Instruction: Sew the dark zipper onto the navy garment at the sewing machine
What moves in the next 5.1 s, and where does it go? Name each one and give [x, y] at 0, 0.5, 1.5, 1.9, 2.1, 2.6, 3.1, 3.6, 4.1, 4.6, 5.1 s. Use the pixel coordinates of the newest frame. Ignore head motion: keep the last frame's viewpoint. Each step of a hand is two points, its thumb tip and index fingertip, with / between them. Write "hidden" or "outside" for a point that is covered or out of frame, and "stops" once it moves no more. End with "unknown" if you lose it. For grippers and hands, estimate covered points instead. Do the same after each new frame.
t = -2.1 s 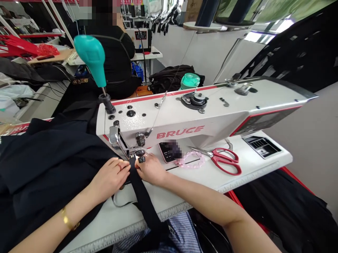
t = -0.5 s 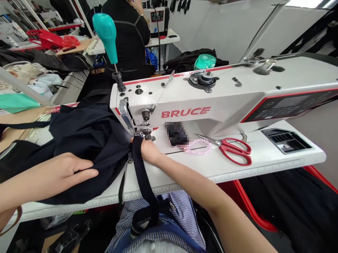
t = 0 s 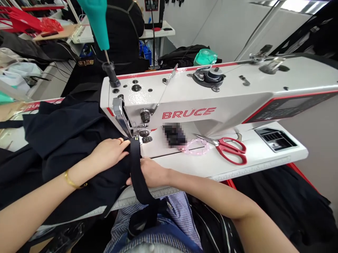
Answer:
navy garment: [63, 144] [73, 141] [70, 141] [78, 139] [77, 140] [79, 142] [72, 140] [75, 140] [70, 141] stops
long dark zipper strip: [138, 183] [139, 180] [140, 177] [142, 177] stops
left hand: [128, 151]/[129, 145] [128, 158]/[137, 147] [126, 154]/[136, 151] [129, 154]/[137, 152] [130, 151]/[136, 148] [131, 150]/[135, 144] [130, 153]/[137, 151] [130, 153]/[136, 148] [132, 150]/[136, 148] [131, 148]/[136, 147] [130, 146]/[133, 147]
right hand: [127, 182]/[134, 176] [142, 177]/[144, 177] [142, 160]/[143, 162] [141, 154]/[142, 157] [139, 156]/[141, 158] [140, 157]/[142, 161] [139, 158]/[140, 160] [140, 159]/[141, 161] [142, 155]/[141, 157] stops

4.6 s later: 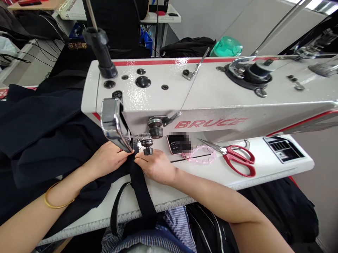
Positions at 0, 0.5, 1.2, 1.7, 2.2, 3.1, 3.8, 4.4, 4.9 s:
navy garment: [45, 148] [46, 144] [47, 137] [37, 151] [1, 172] [32, 155] [38, 154] [28, 157] [27, 157]
long dark zipper strip: [142, 192] [141, 191] [138, 192] [125, 199] [131, 216] [116, 214] [119, 210] [122, 209] [124, 211]
left hand: [126, 153]/[132, 152] [126, 151]/[129, 152] [124, 147]/[128, 146] [116, 173]/[126, 163] unknown
right hand: [140, 161]/[140, 164] [140, 160]/[140, 162] [137, 161]/[137, 154] [128, 217]/[116, 208] [121, 193]/[112, 175] [106, 219]/[100, 186] [111, 199]/[107, 173] [129, 174]/[113, 160] [129, 161]/[123, 156]

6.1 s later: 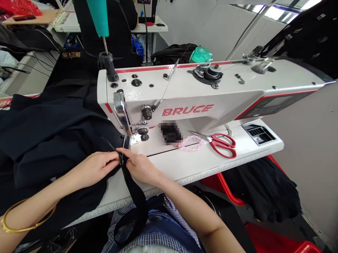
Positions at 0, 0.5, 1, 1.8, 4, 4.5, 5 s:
navy garment: [55, 144] [59, 145] [47, 150] [47, 142] [62, 134] [60, 127] [55, 140]
long dark zipper strip: [135, 193] [136, 193] [124, 181] [114, 179] [141, 175] [140, 170] [141, 175]
left hand: [120, 161]/[113, 167] [121, 169]/[117, 176] [116, 146]/[114, 148] [107, 141]/[114, 141] unknown
right hand: [128, 161]/[118, 150] [130, 151]/[125, 148] [122, 191]/[123, 166] [110, 186]/[109, 176] [135, 151]/[134, 153] [140, 146]/[138, 149] [140, 146]/[139, 149]

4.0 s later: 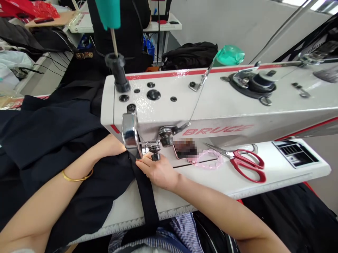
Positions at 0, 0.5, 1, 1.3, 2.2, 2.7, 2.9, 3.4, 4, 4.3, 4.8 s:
navy garment: [63, 144] [62, 136] [54, 151] [50, 163] [46, 172] [49, 166] [55, 160] [57, 154] [64, 150] [67, 146] [10, 181]
long dark zipper strip: [147, 195] [147, 190] [147, 196] [153, 204] [134, 227] [140, 208] [140, 204] [147, 196] [148, 196] [149, 198] [142, 214]
right hand: [142, 165]/[140, 166] [148, 158]/[145, 161] [147, 159]/[146, 162] [136, 168]/[132, 152] [120, 214]/[128, 202] [145, 201]/[144, 198] [142, 193]/[143, 191] [144, 167]/[144, 169] [145, 163]/[145, 166] [153, 158]/[149, 157] [175, 153]/[164, 149]

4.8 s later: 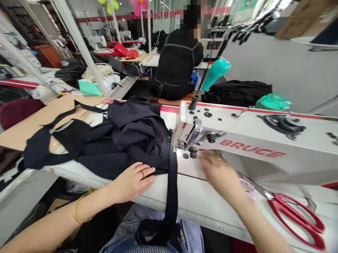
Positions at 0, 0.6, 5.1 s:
navy garment: [116, 137] [121, 138] [133, 156]
long dark zipper strip: [172, 193] [173, 220] [196, 220]
left hand: [149, 183]/[155, 178] [142, 162]/[144, 153] [147, 204]/[139, 202]
right hand: [207, 164]/[197, 158] [152, 166]/[154, 156] [183, 221]/[189, 218]

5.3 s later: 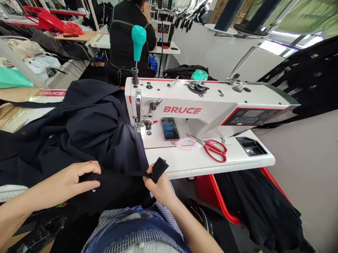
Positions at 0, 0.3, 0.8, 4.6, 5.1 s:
navy garment: [84, 141] [85, 141] [81, 144] [68, 140] [67, 148]
long dark zipper strip: [149, 172] [148, 177] [138, 165] [122, 152] [122, 152]
left hand: [101, 176]/[100, 179] [107, 176]/[111, 172] [96, 195]/[104, 200] unknown
right hand: [144, 177]/[148, 173] [152, 167]/[148, 163] [138, 181]/[128, 177] [0, 211]/[16, 194] [34, 226]/[34, 222]

